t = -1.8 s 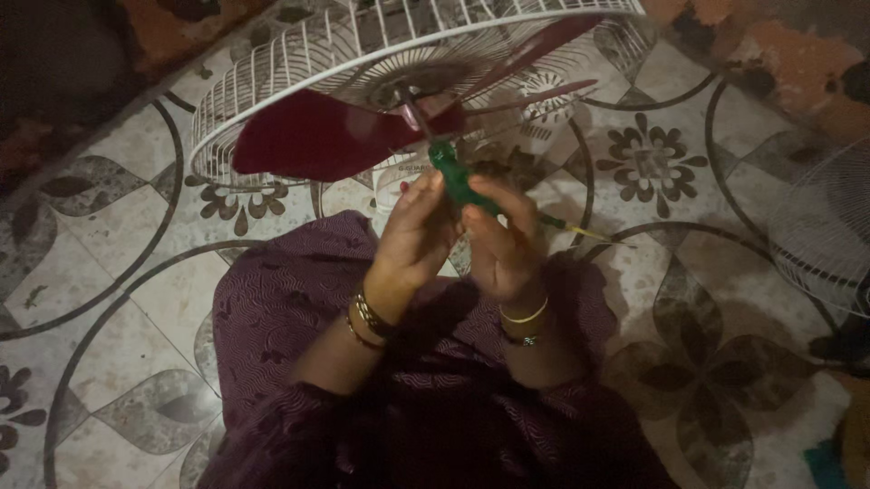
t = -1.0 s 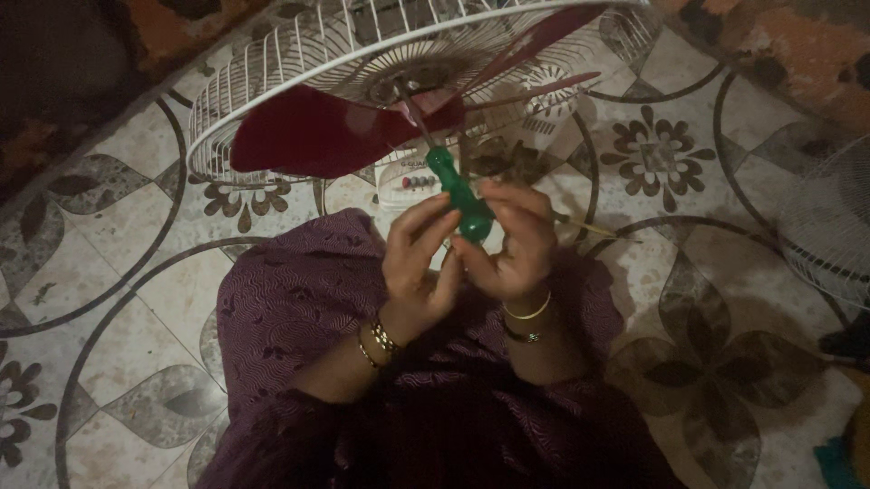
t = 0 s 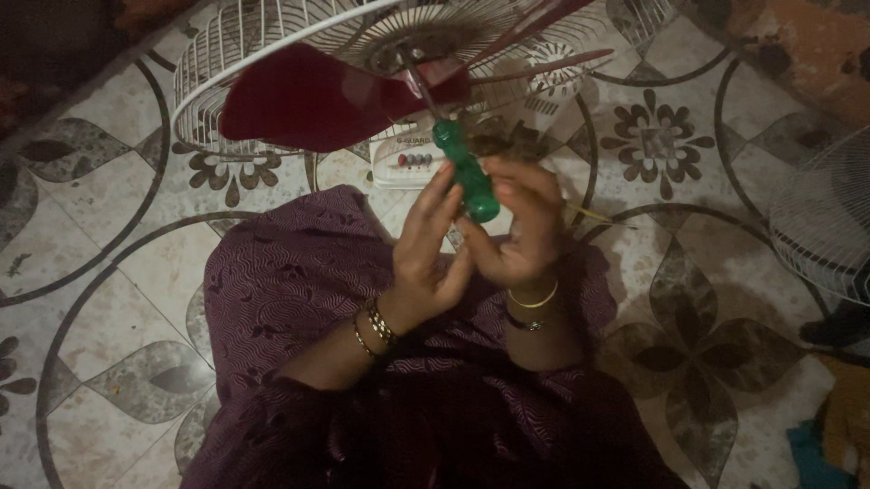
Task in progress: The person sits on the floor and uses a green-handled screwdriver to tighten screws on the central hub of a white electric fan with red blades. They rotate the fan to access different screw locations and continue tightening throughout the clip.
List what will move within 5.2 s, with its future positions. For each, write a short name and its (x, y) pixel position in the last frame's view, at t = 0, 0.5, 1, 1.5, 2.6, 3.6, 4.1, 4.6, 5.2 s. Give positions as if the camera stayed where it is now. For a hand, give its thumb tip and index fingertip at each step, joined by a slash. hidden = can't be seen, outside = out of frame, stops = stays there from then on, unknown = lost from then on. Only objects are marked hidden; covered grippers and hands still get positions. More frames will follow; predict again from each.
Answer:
green-handled screwdriver: (447, 137) (436, 146) (437, 150) (435, 154) (435, 155) (446, 157) (446, 160) stops
left hand: (468, 239)/(455, 184) (460, 236)/(448, 183) (459, 242)/(450, 185) (454, 250)/(451, 187) (437, 213)/(478, 199) (456, 230)/(463, 172) (447, 230)/(460, 180) (428, 223)/(462, 187) (435, 223)/(458, 189)
right hand: (459, 216)/(493, 185) (449, 217)/(478, 196) (444, 237)/(474, 211) (442, 252)/(460, 220) (450, 254)/(457, 220) (440, 253)/(482, 211) (439, 253)/(478, 220) (440, 263)/(446, 231) (437, 255)/(462, 216)

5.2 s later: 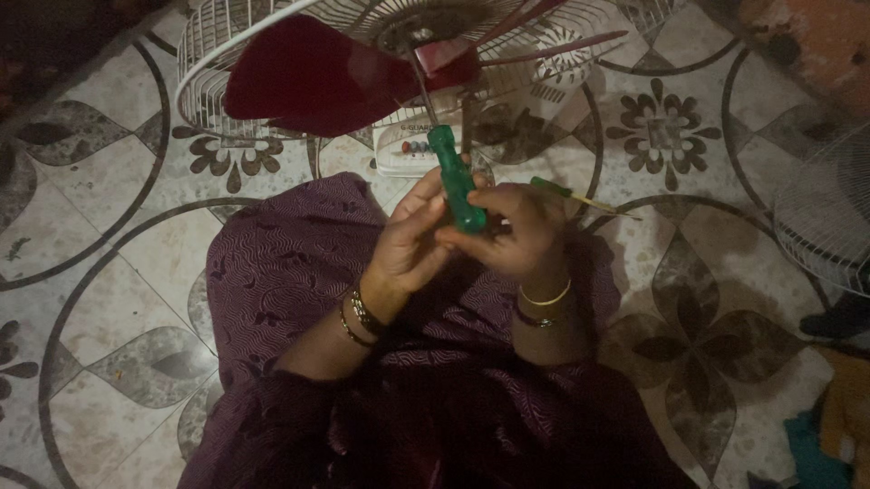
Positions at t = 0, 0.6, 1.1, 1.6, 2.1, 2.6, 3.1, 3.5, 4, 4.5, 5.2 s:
green-handled screwdriver: (442, 141) (437, 140) (448, 122) (474, 126) (450, 119) (446, 130) (436, 132) (414, 126) (406, 128) (390, 128) (433, 118)
left hand: (436, 203)/(460, 170) (435, 198)/(459, 155) (432, 203)/(449, 144) (453, 228)/(460, 149) (447, 217)/(440, 142) (449, 216)/(449, 148) (437, 207)/(430, 153) (430, 231)/(404, 157) (409, 219)/(401, 187) (409, 202)/(386, 180) (447, 191)/(433, 185)
right hand: (437, 235)/(464, 195) (444, 238)/(475, 195) (471, 207)/(486, 174) (483, 202)/(514, 179) (460, 201)/(498, 168) (473, 214)/(475, 187) (475, 198)/(470, 184) (434, 239)/(425, 218) (451, 211)/(444, 180) (451, 205)/(445, 178) (446, 211)/(452, 195)

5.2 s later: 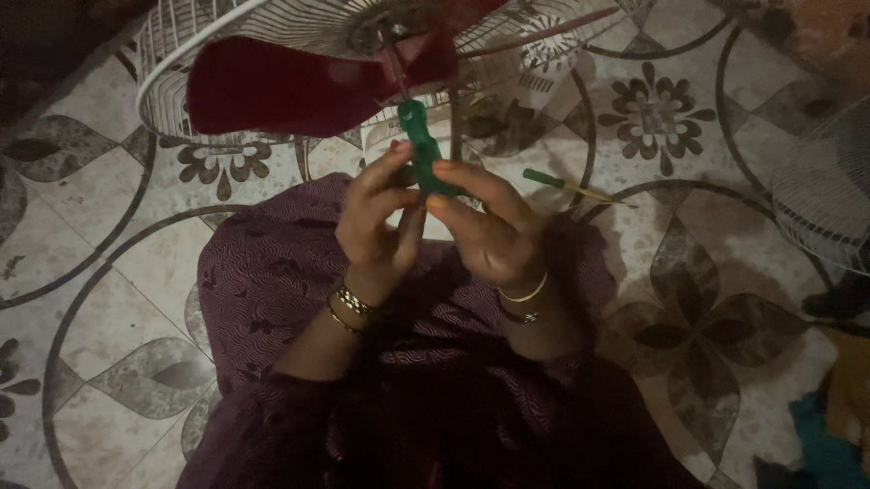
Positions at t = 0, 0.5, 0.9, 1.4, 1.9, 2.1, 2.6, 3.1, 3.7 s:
green-handled screwdriver: (413, 118) (419, 121) (431, 101) (442, 60) (434, 26) (434, 35) (431, 81) (431, 95) (422, 149)
white electric fan with red blades: (394, 33) (394, 33) (394, 33) (410, 42) (408, 26) (411, 34) (411, 40) (411, 51) (412, 80)
left hand: (432, 192)/(416, 187) (433, 205)/(428, 175) (442, 205)/(433, 151) (448, 90)/outside (436, 27)/outside (442, 50)/outside (439, 66)/(423, 34) (440, 81)/(432, 43) (433, 138)/(424, 102)
right hand: (432, 213)/(435, 197) (431, 205)/(459, 198) (456, 143)/(473, 115) (432, 113)/(469, 17) (432, 55)/outside (438, 83)/outside (420, 110)/(424, 20) (400, 132)/(418, 56) (389, 187)/(405, 120)

